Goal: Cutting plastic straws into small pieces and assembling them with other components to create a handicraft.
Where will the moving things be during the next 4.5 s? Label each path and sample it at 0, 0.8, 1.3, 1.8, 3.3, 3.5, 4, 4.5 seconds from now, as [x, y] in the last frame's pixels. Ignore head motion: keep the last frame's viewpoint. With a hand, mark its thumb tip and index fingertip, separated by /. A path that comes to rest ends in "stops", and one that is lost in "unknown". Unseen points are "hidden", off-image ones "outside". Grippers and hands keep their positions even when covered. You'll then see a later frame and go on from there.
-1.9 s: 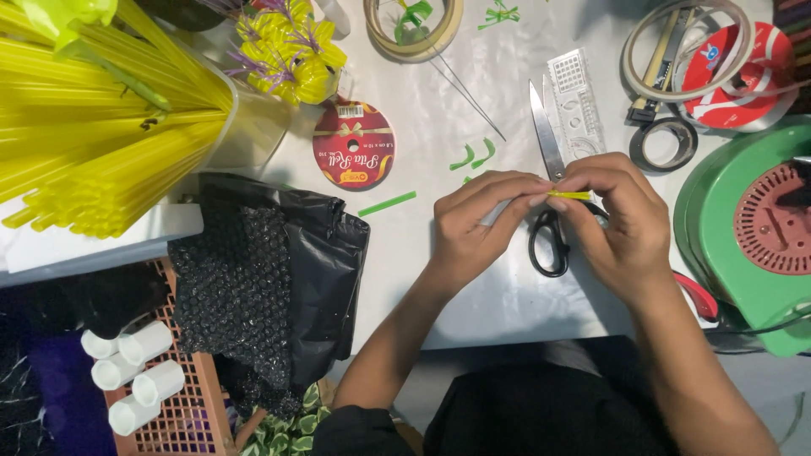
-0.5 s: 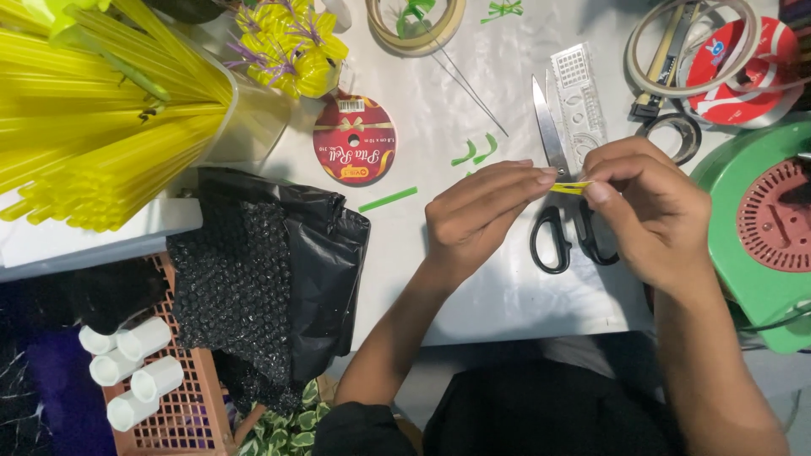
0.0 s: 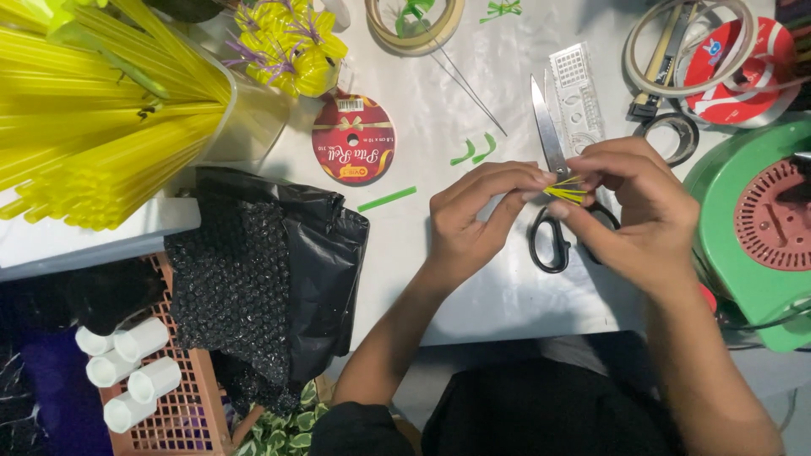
short fringed yellow straw piece: [564, 193] [569, 187] [567, 183] [558, 181] [553, 170] [559, 174] [524, 153] [548, 172]
left hand: [533, 190]/[542, 181] [539, 187]/[544, 185] [534, 184]/[540, 178] [537, 179]/[542, 181] [529, 180]/[532, 178] [532, 181]/[532, 178] [504, 165]/[507, 163] [538, 185]/[535, 172]
right hand: [553, 201]/[574, 163] [560, 185]/[563, 182] [555, 187]/[571, 166] [583, 189]/[594, 180] [570, 162]/[578, 155] [551, 182]/[554, 153] [607, 145]/[602, 147] [562, 168]/[571, 155]

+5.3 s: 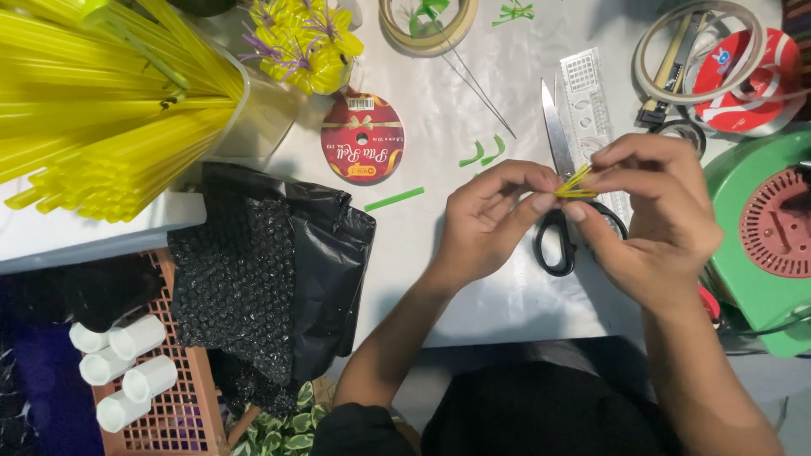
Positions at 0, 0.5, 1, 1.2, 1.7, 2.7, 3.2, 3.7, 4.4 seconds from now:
short fringed yellow straw piece: [572, 187] [573, 183] [573, 186] [572, 186] [553, 176] [562, 213] [567, 220] [576, 211] [571, 207]
clear plastic stencil ruler: [590, 124] [590, 124] [590, 124] [590, 124] [590, 124] [705, 209] [641, 236] [671, 232] [622, 259]
left hand: [546, 199]/[549, 191] [558, 199]/[564, 187] [554, 196]/[561, 183] [552, 197]/[560, 183] [540, 189]/[538, 175] [549, 211]/[550, 199] [550, 217]/[552, 204] [553, 215]/[550, 202] [549, 214]/[543, 200]
right hand: [565, 196]/[593, 178] [573, 193]/[584, 180] [571, 203]/[601, 166] [575, 200]/[601, 178] [608, 131]/[631, 110] [726, 227]/[686, 216] [663, 250]/[665, 230] [676, 243]/[686, 216] [613, 249]/[638, 229]

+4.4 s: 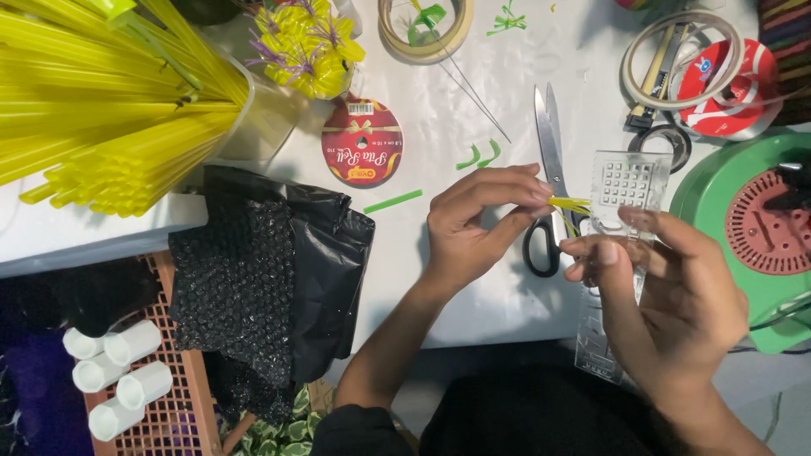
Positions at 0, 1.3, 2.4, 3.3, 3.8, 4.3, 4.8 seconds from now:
short fringed yellow straw piece: [566, 205] [565, 199] [538, 187] [548, 193] [550, 192] [558, 195] [557, 196]
clear plastic stencil ruler: [616, 253] [617, 254] [615, 253] [613, 220] [628, 218] [619, 249] [612, 254]
left hand: [546, 212]/[540, 199] [547, 210]/[538, 198] [528, 200]/[521, 185] [535, 206]/[533, 192] [534, 205]/[532, 190] [538, 208]/[532, 194] [538, 208]/[528, 198]
right hand: [607, 245]/[631, 225] [609, 240]/[634, 222] [606, 249]/[631, 222] [601, 223]/[613, 185] [614, 223]/[627, 181] [610, 234]/[621, 207] [607, 241]/[623, 214]

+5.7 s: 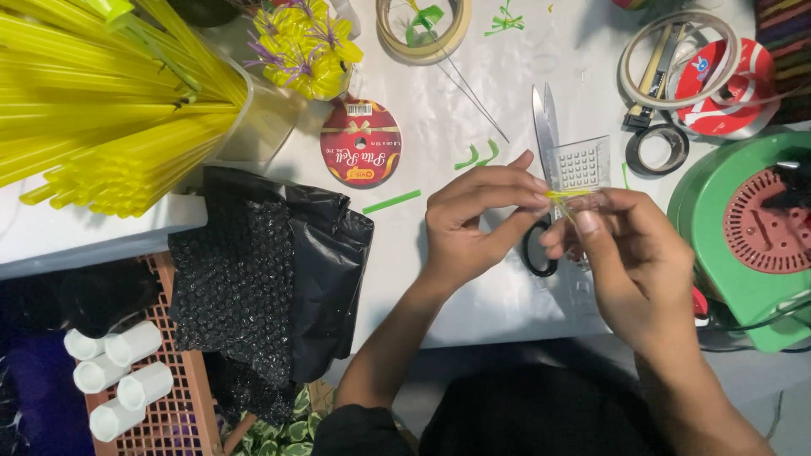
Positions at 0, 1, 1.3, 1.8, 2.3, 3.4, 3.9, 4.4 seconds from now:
short fringed yellow straw piece: [564, 196] [568, 216] [571, 216] [570, 208] [567, 209] [569, 221] [564, 206] [505, 148]
clear plastic stencil ruler: [585, 209] [617, 193] [623, 210] [607, 204] [581, 192] [606, 229] [602, 224] [600, 162]
left hand: [547, 211]/[541, 199] [551, 219]/[555, 200] [551, 220]/[555, 201] [555, 219]/[562, 204] [551, 211]/[560, 208] [553, 224]/[553, 209] [544, 209]/[541, 195] [490, 167]/[483, 154]
right hand: [580, 221]/[582, 208] [611, 201]/[608, 184] [586, 226]/[604, 200] [576, 205]/[611, 218] [577, 202]/[602, 242] [626, 208]/[592, 241] [668, 209]/[591, 237] [554, 200]/[587, 157]

